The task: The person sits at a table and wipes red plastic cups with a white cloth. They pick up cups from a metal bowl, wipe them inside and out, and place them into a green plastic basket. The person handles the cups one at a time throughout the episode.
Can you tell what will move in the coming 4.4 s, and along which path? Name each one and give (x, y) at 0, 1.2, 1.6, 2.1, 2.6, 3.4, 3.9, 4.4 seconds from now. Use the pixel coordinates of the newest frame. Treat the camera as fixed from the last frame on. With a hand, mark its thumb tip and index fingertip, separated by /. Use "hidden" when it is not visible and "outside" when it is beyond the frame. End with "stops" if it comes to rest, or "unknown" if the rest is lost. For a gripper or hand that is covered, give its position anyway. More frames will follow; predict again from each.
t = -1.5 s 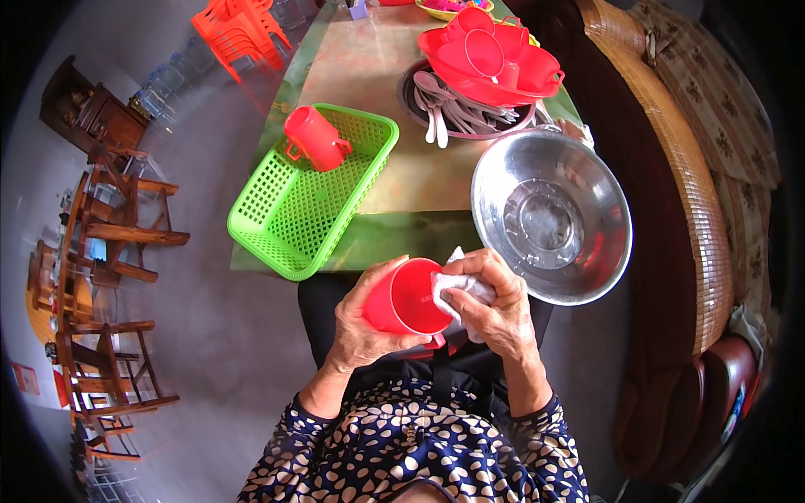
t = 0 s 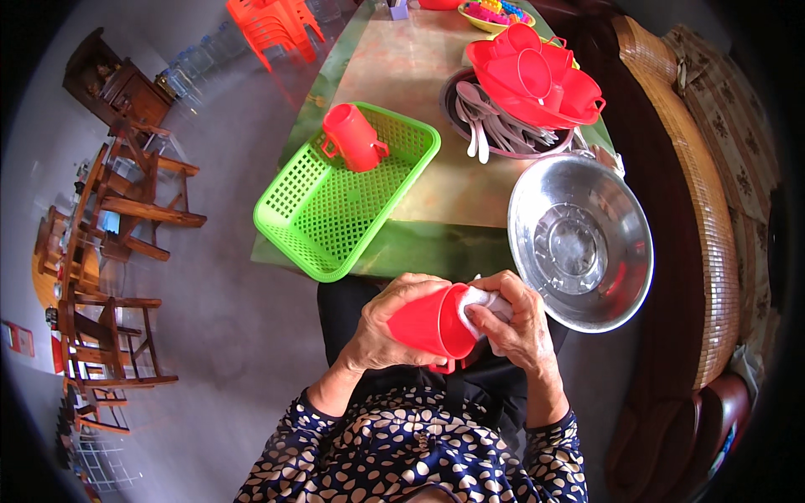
red plastic cup: (435, 322) (436, 292) (428, 300) (423, 274) (430, 265) (432, 279) (321, 200) (386, 164)
white cloth: (482, 306) (457, 314) (489, 303) (456, 341) (441, 324) (463, 332) stops
left hand: (449, 363)/(445, 285) (450, 332)/(425, 261) (424, 328)/(419, 264) (386, 302)/(412, 252) (390, 280)/(448, 270) (395, 296)/(454, 268) (339, 220)/(297, 173) (386, 185)/(385, 139)
right hand: (471, 312)/(475, 290) (459, 323)/(456, 301) (491, 313)/(491, 290) (465, 339)/(467, 312) (440, 335)/(441, 314) (459, 327)/(461, 300) (457, 323)/(455, 306) (462, 320)/(462, 306)

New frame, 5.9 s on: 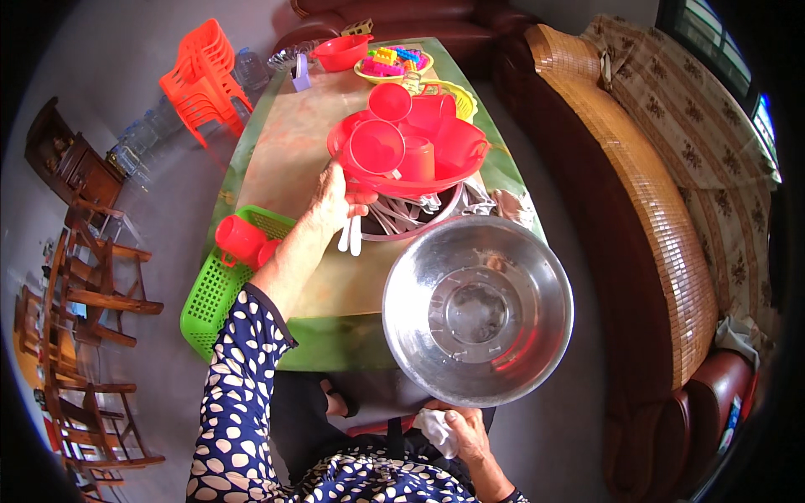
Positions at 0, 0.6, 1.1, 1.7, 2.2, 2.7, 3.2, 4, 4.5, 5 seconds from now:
red plastic cup: (376, 148) (375, 171) (431, 336) (424, 333) (416, 313) (450, 267) (398, 267) (373, 345) (361, 357) (356, 361)
red plastic cup: (390, 103) (391, 98) (481, 238) (484, 254) stops
white cloth: (436, 430) (455, 419) (442, 432) (432, 442) (430, 440) (429, 443) (459, 444) (406, 376) (399, 391) (358, 406)
red plastic basin: (407, 150) (417, 158) (479, 311) stops
left hand: (343, 147)/(359, 163) (341, 171)/(355, 187) (396, 313)/(405, 310) (382, 311)/(372, 295) (383, 315)/(392, 282) (419, 284)/(410, 243) (381, 289)/(394, 285) (359, 371)/(374, 359) (339, 376)/(349, 348) (355, 407)/(354, 377)
right hand: (444, 414)/(428, 408) (473, 386)/(476, 367) (447, 415)/(441, 402) (436, 427)/(431, 416) (431, 426)/(427, 415) (428, 428)/(423, 418) (469, 439)/(466, 415) (408, 364)/(412, 329) (389, 382)/(397, 357) (348, 405)/(346, 387)

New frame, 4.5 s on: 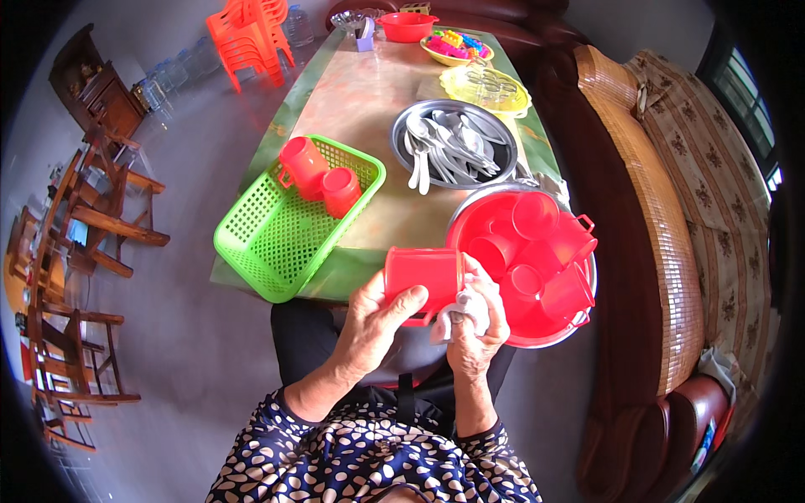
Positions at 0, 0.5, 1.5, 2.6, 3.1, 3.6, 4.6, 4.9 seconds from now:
red plastic cup: (424, 282) (413, 288) (407, 312) (389, 299) (387, 329) (381, 295) (388, 303) (383, 295)
white cloth: (462, 313) (429, 320) (423, 294) (398, 327) (436, 331) (429, 301) (433, 313) (421, 328)
left hand: (413, 289)/(420, 268) (414, 328)/(418, 298) (414, 349)/(414, 333) (394, 353)/(402, 326) (362, 363)/(378, 331) (364, 315)/(373, 281) (376, 327)/(382, 300) (372, 316)/(378, 289)
right hand: (453, 304)/(466, 280) (414, 322)/(426, 296) (422, 292)/(421, 274) (412, 337)/(400, 299) (440, 308)/(412, 288) (436, 312)/(445, 274) (439, 311)/(439, 286) (428, 328)/(430, 311)

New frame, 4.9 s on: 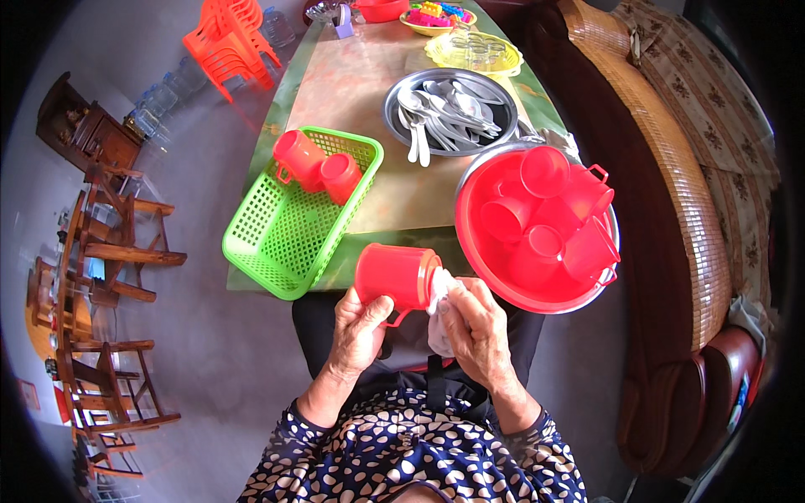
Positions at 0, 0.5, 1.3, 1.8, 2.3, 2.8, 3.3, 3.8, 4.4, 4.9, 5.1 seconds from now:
red plastic cup: (398, 277) (391, 260) (406, 269) (389, 293) (371, 280) (383, 287) (385, 282) (388, 276) (380, 270) stops
white cloth: (440, 306) (419, 299) (429, 300) (449, 285) (407, 301) (403, 273) (403, 280) (400, 300) (409, 311) (420, 293) (417, 310)
left hand: (388, 300)/(390, 271) (362, 275)/(389, 257) (396, 299)/(393, 279) (393, 317)/(375, 250) (376, 290)/(351, 249) (344, 282)/(365, 248) (361, 278)/(373, 253) (350, 277)/(370, 250) (337, 277)/(367, 251) (364, 286)/(354, 257) (366, 285)/(351, 255)
right hand: (448, 305)/(447, 287) (427, 319)/(412, 287) (430, 305)/(432, 287) (457, 268)/(457, 256) (410, 316)/(407, 281) (409, 289)/(403, 255) (411, 293)/(401, 265) (408, 310)/(398, 286) (418, 320)/(409, 295) (426, 293)/(424, 266) (418, 310)/(418, 284)

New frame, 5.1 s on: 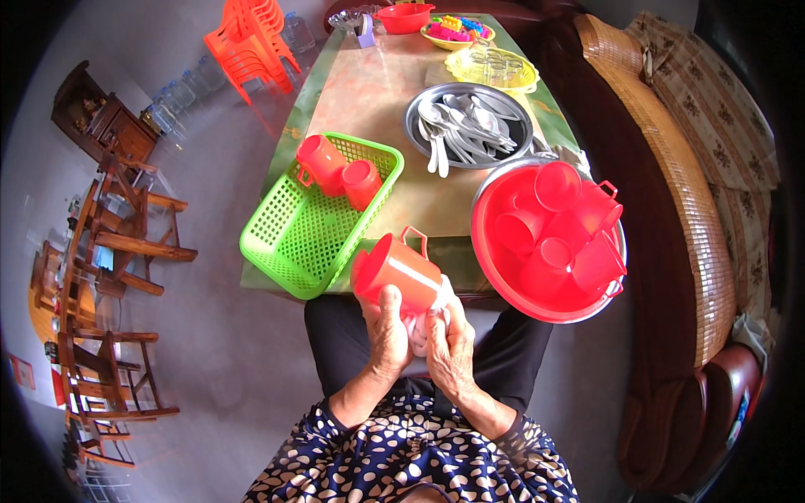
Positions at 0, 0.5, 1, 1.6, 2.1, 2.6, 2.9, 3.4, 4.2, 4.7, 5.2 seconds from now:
red plastic cup: (399, 275) (414, 289) (416, 300) (414, 300) (407, 288) (427, 304) (424, 301) (422, 321) (436, 317) (417, 302) (397, 283)
white cloth: (431, 314) (455, 314) (455, 292) (448, 290) (432, 308) (465, 292) (450, 291) (443, 300) (454, 343) (463, 296) (435, 345)
left hand: (384, 287)/(369, 259) (377, 280)/(400, 255) (411, 303)/(404, 264) (399, 304)/(404, 261) (410, 311)/(397, 256) (442, 344)/(412, 268) (441, 329)/(412, 262) (438, 329)/(421, 277) (438, 335)/(435, 287) (432, 336)/(408, 276) (388, 298)/(394, 262)
right hand: (433, 314)/(434, 289) (458, 313)/(456, 288) (454, 296)/(448, 269) (449, 296)/(445, 268) (442, 322)/(438, 293) (466, 293)/(458, 272) (462, 306)/(449, 281) (449, 301)/(447, 277) (451, 339)/(451, 328) (468, 296)/(465, 271) (449, 338)/(446, 326)

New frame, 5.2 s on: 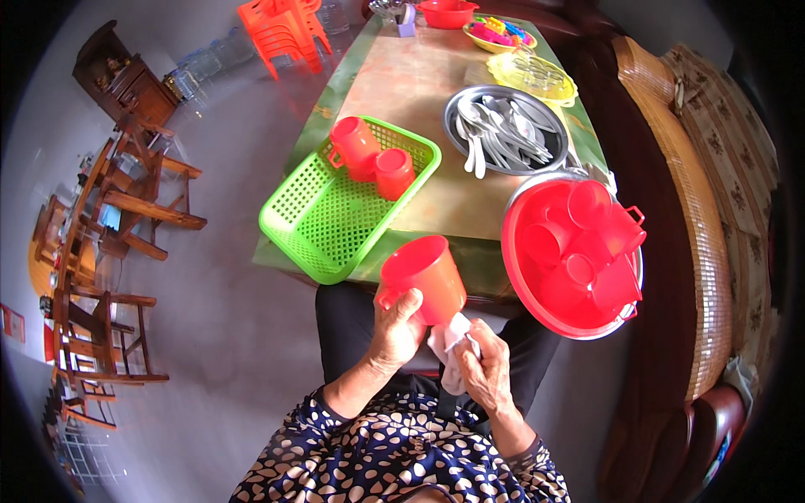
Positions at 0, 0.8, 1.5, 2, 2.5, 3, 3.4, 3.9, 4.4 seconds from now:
red plastic cup: (424, 279) (410, 264) (387, 152) (397, 162) stops
red plastic cup: (587, 205) (587, 205) (587, 205) (587, 205) (587, 205) (578, 202) (607, 187) (559, 209) (495, 255)
white cloth: (452, 346) (430, 347) (443, 338) (442, 335) (453, 350) (479, 356) (474, 363) (496, 368) (485, 304)
left hand: (414, 294)/(420, 258) (434, 287)/(400, 244) (373, 167)/(384, 132) (389, 175)/(408, 141) (488, 196)/(497, 153) (559, 183)/(555, 178) (570, 192)/(577, 156) (529, 206)/(528, 201) (496, 285)/(499, 266)
right hand: (466, 340)/(465, 328) (439, 347)/(434, 324) (448, 340)/(444, 322) (448, 336)/(443, 321) (455, 352)/(453, 332) (483, 353)/(480, 344) (478, 363)/(477, 345) (501, 367)/(502, 347) (481, 316)/(493, 294)

